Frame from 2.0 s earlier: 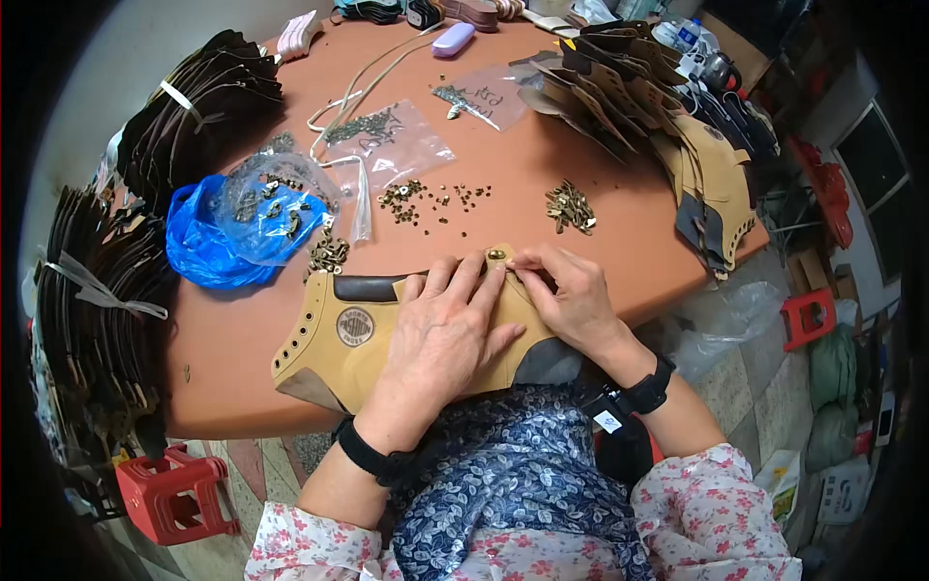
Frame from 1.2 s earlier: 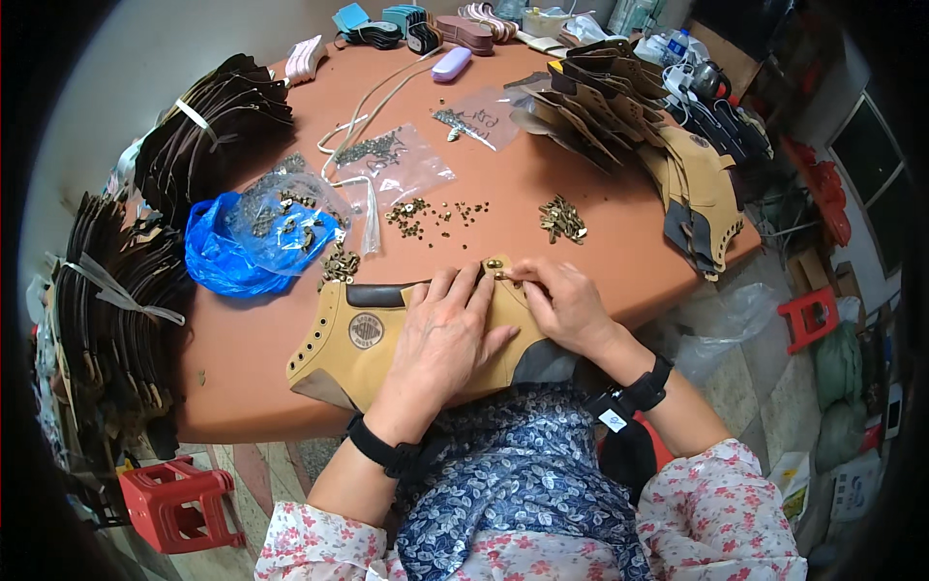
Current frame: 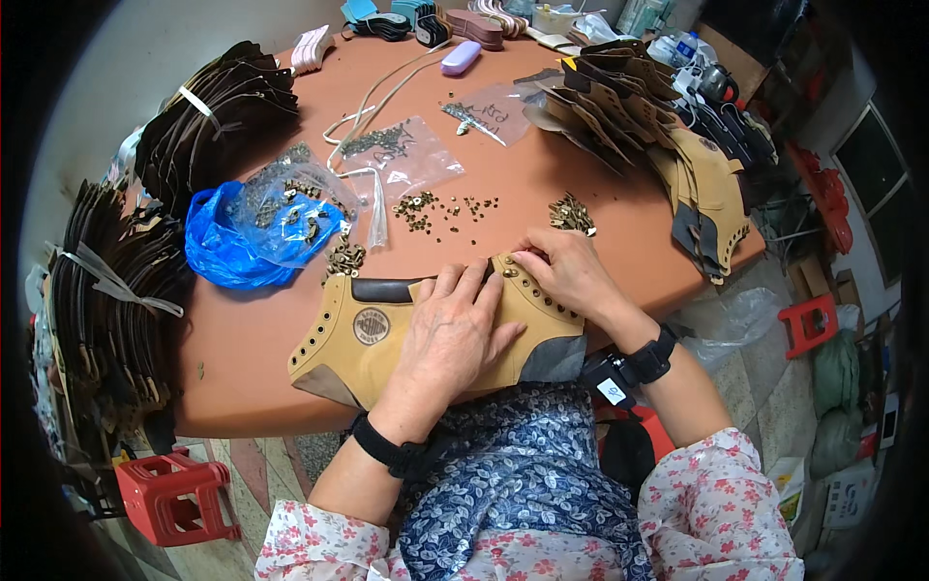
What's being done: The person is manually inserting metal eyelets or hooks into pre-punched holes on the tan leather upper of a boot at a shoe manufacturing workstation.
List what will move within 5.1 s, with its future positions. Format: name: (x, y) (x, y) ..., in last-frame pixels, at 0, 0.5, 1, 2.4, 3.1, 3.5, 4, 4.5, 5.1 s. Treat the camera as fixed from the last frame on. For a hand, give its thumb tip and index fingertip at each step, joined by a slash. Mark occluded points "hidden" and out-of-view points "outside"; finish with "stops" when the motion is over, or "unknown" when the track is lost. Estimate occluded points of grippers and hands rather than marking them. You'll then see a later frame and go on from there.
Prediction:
left hand: (515, 325)/(498, 277) (506, 317)/(487, 277) (505, 316)/(487, 283) (483, 394)/(478, 316) (442, 426)/(427, 350) unknown
right hand: (516, 256)/(522, 250) (509, 280)/(512, 273) (524, 273)/(532, 265) (535, 294)/(542, 259) (432, 302)/(433, 273) (422, 320)/(420, 285) (411, 330)/(404, 294) (417, 329)/(412, 290) (432, 331)/(427, 292)

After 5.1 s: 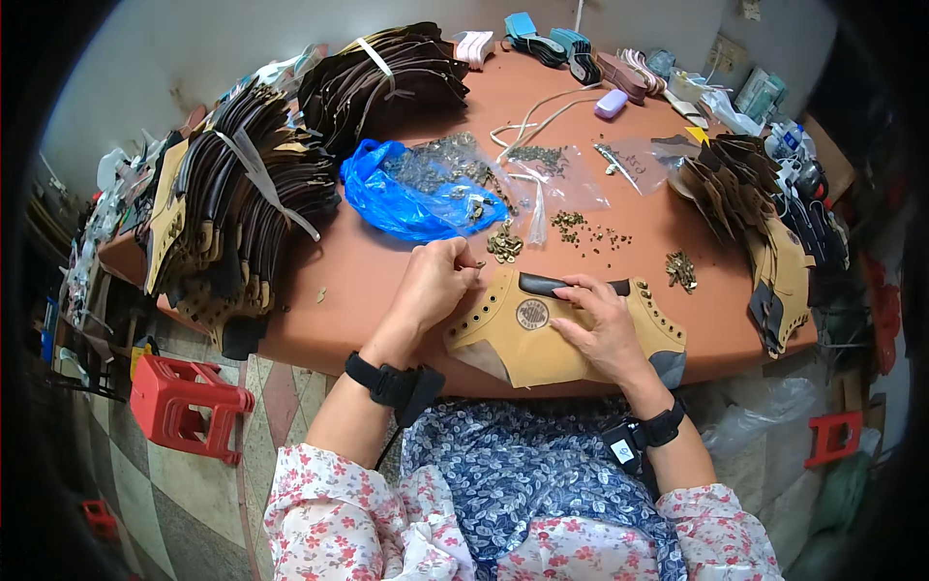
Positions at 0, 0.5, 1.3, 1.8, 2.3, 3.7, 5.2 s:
brass lace hook: (480, 264) (490, 276) (489, 280) (497, 275) stops
left hand: (471, 269)/(466, 269) (478, 285)/(484, 273) (479, 280)/(482, 274) (489, 271)/(490, 269) (493, 272)/(496, 269) (489, 280)/(491, 273) (490, 284)/(490, 276)
right hand: (555, 326)/(560, 293) (556, 325)/(561, 295) (509, 332)/(512, 293) (509, 333)/(512, 292) (509, 333)/(513, 293) (509, 334)/(512, 293) (582, 240)/(581, 236)

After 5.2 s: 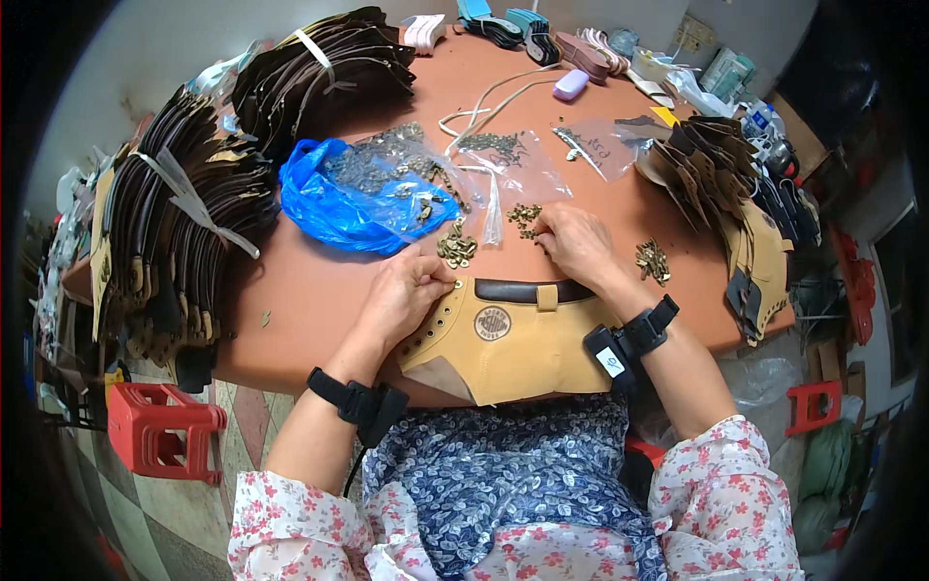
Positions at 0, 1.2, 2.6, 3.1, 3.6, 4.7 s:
left hand: (445, 288)/(444, 280) (454, 283)/(451, 277) (451, 285)/(453, 275) (452, 282)/(452, 274) (431, 268)/(431, 254) (428, 257)/(425, 248)
right hand: (544, 233)/(542, 229) (472, 276)/(472, 270) (478, 290)/(466, 279) (478, 286)/(470, 278) (474, 281)/(469, 272) (473, 279)/(469, 272)

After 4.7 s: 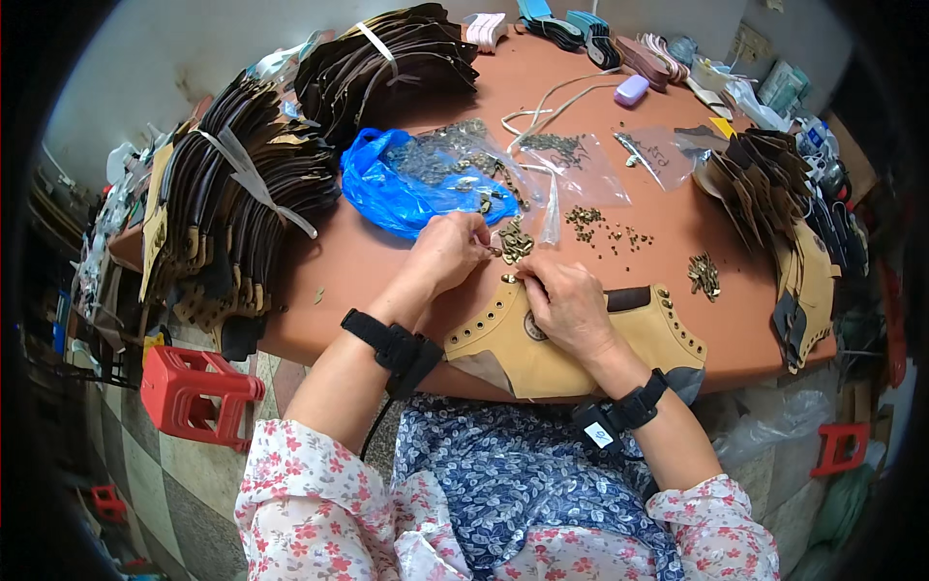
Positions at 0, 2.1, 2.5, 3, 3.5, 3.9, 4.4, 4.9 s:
brass lace hook: (492, 250) (464, 288) (466, 290) (504, 293) stops
left hand: (483, 252)/(482, 243) (457, 295)/(451, 287) (458, 292)/(454, 288) (497, 293)/(495, 285) stops
right hand: (526, 277)/(523, 269) (528, 276)/(525, 268) (527, 274)/(524, 268) (526, 274)/(524, 270) (526, 276)/(523, 269) (525, 298)/(518, 282) (542, 287)/(539, 277) (616, 248)/(616, 238)

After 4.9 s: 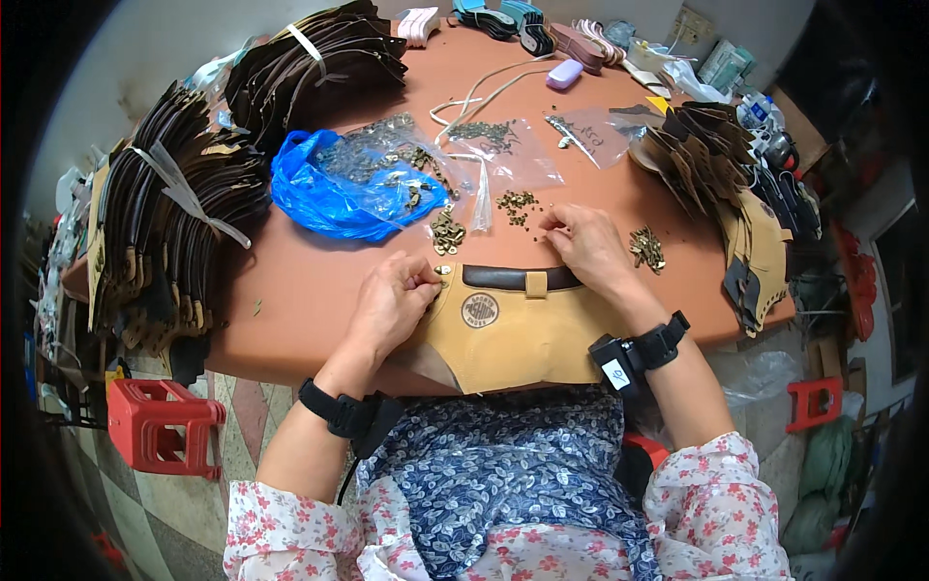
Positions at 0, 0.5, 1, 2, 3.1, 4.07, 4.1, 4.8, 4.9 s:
right hand: (553, 230)/(553, 221) (555, 229)/(557, 221) (553, 221)/(550, 220) (537, 237)/(536, 229) (461, 275)/(457, 269) (467, 288)/(469, 284) (466, 287)/(468, 283) (456, 281)/(461, 278) (455, 281)/(459, 277)

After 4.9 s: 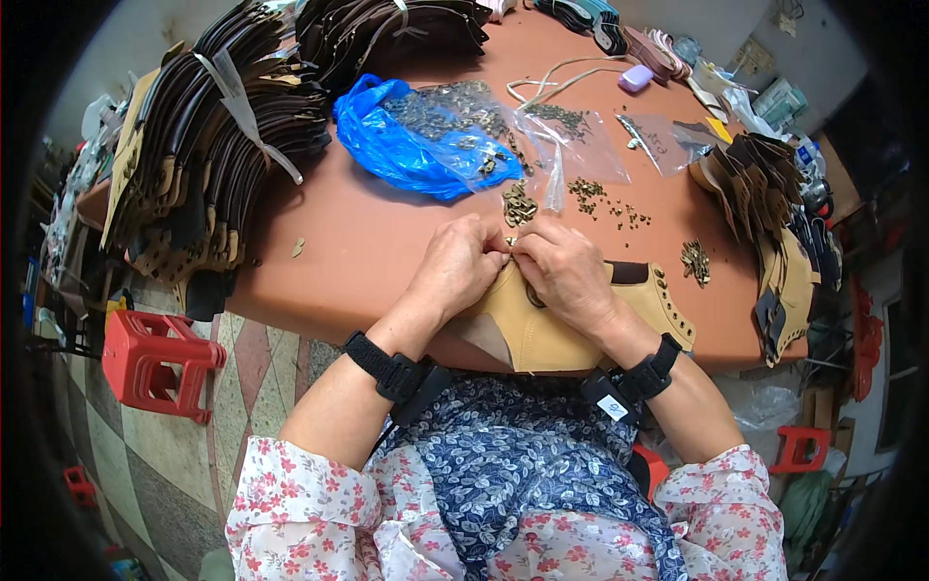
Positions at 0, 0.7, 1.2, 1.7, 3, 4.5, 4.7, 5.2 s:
left hand: (497, 254)/(496, 248) (499, 255)/(497, 249) (498, 254)/(498, 247) (496, 255)/(498, 245) (495, 271)/(503, 243) (504, 297)/(505, 257) (503, 293)/(504, 258) (508, 289)/(504, 243)
right hand: (517, 255)/(522, 252) (518, 258)/(520, 255) (518, 257)/(522, 256) (519, 269)/(521, 265) (525, 277)/(520, 254) stops

